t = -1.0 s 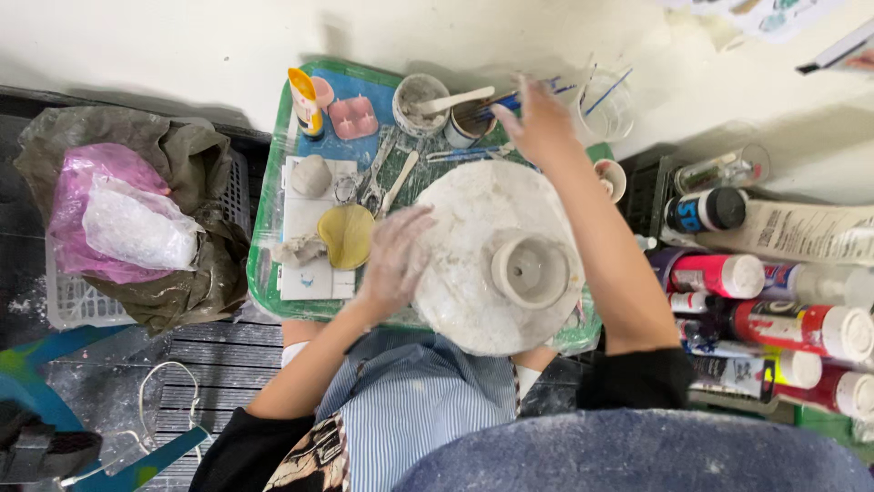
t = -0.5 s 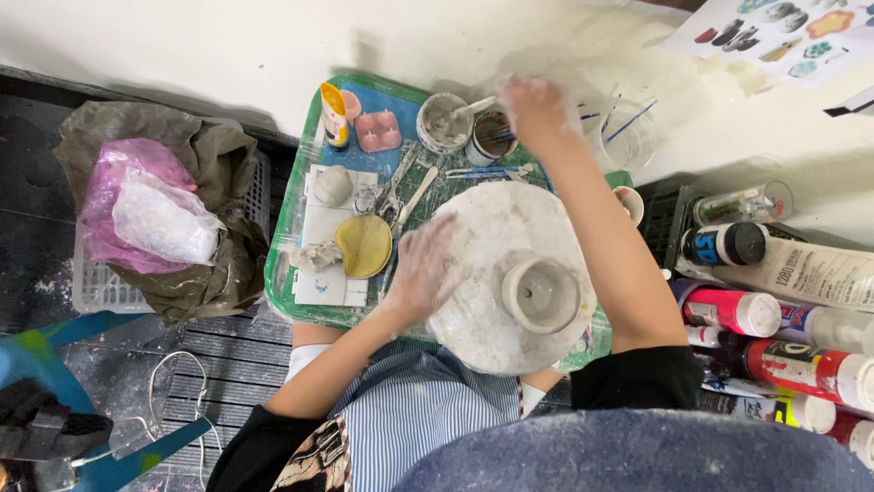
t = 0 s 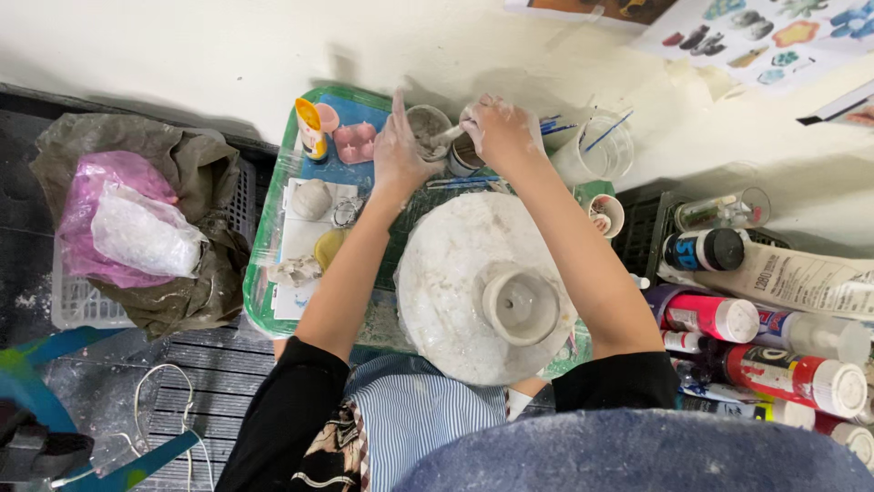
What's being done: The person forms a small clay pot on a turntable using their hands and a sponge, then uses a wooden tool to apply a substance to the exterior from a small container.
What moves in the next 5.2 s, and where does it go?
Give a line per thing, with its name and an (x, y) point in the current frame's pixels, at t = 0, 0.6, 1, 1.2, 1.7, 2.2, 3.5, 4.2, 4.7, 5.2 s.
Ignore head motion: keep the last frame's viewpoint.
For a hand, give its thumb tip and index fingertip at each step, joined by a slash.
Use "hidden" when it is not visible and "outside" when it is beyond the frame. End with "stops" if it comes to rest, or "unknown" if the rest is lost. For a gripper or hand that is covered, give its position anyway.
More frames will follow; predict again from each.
small container of gray clay slip: (426, 133) (499, 223) (506, 219) (506, 219) (506, 223) (501, 222) (485, 199) (494, 207) stops
flat wooden applicator tool: (456, 131) (535, 217) (539, 217) (545, 231) (558, 215) (554, 222) (527, 221) (556, 222) (547, 209) (548, 238)
left hand: (445, 165)/(397, 87) (493, 265)/(511, 160) (510, 262)/(491, 157) (510, 263)/(497, 159) (504, 263)/(505, 173) (497, 253)/(502, 182) (500, 233)/(477, 165) (501, 239)/(487, 172) (497, 245)/(491, 175) (502, 241)/(494, 169)
right hand: (466, 121)/(469, 120) (560, 221)/(554, 205) (557, 228)/(541, 210) (572, 233)/(556, 222) (577, 227)/(565, 213) (570, 247)/(553, 222) (542, 242)/(527, 220) (569, 234)/(562, 221) (559, 224)/(552, 217) (564, 245)/(548, 235)

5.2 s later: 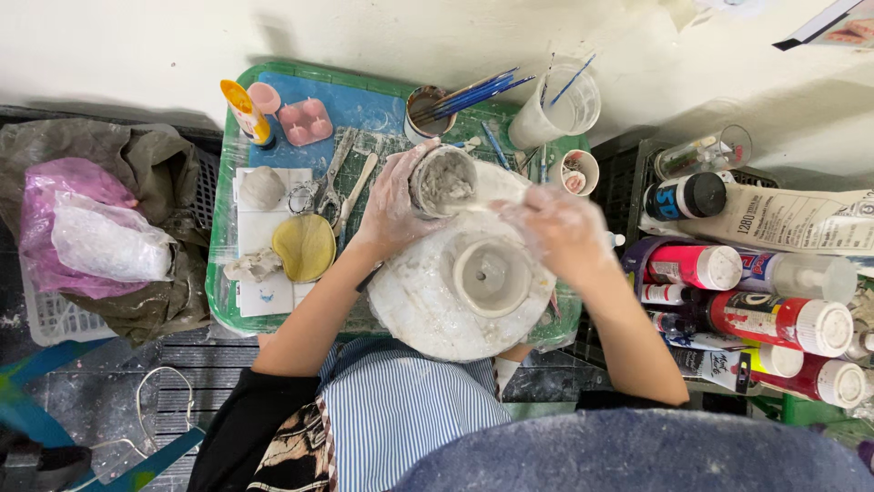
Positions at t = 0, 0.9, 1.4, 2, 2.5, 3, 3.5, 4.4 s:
small container of gray clay slip: (442, 182) (447, 177) (461, 190) (473, 197) stops
flat wooden applicator tool: (494, 208) (486, 212) (585, 242) (577, 276) (573, 259) (559, 246) (586, 278) (584, 260)
left hand: (455, 216)/(431, 141) (456, 218)/(431, 141) (467, 233)/(445, 142) (472, 223)/(484, 194) (504, 260)/(535, 214) (500, 250)/(533, 221) (507, 245)/(531, 222) (496, 248)/(531, 223)
right hand: (516, 212)/(497, 204) (522, 222)/(510, 214) (606, 259)/(606, 246) (601, 273)/(605, 273) (580, 263)/(585, 258) (568, 250)/(569, 243) (583, 280)/(587, 271) (588, 265)/(590, 255)

